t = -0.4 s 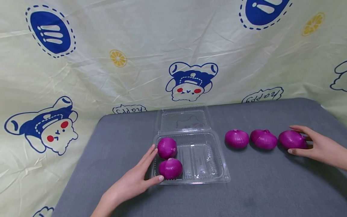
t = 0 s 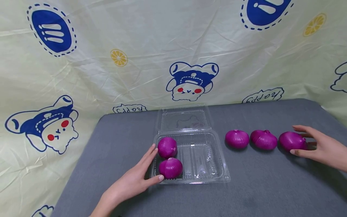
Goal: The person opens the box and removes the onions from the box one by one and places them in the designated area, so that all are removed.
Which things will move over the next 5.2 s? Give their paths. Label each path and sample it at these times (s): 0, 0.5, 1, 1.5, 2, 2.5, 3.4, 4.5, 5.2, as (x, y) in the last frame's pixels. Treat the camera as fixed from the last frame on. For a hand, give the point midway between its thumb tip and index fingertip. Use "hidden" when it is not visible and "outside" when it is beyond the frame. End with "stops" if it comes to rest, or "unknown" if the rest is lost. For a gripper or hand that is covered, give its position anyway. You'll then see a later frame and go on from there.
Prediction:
purple onion: (171, 168) (171, 168) (171, 168) (171, 168) (171, 168) (171, 168) (170, 169) (186, 165) (202, 168)
right hand: (294, 138) (277, 137) (245, 149) (219, 168) (200, 170) (185, 167) (172, 168) (187, 166) (203, 170)

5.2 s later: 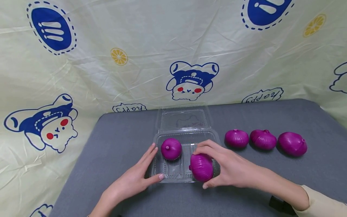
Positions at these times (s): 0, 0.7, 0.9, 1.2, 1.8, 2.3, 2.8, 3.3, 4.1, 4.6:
purple onion: (202, 167) (219, 165) (225, 165) (233, 164) (246, 163) stops
right hand: (202, 169) (223, 169) (228, 168) (233, 167) (246, 165) (248, 165) (248, 161) (250, 161) (249, 156) (223, 155)

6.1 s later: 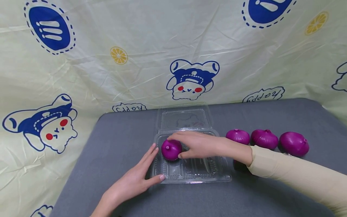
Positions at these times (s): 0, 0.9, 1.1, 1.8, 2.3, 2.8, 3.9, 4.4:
purple onion: (172, 149) (176, 156) (179, 157) (192, 153) (207, 152) (223, 151) (259, 159) (281, 162)
right hand: (179, 148) (180, 156) (182, 157) (195, 155) (209, 155) (225, 154) (261, 159) (280, 162)

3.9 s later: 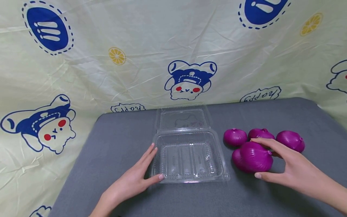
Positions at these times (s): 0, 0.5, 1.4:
purple onion: (256, 157) (277, 161) (273, 161)
right hand: (257, 157) (276, 160) (273, 162)

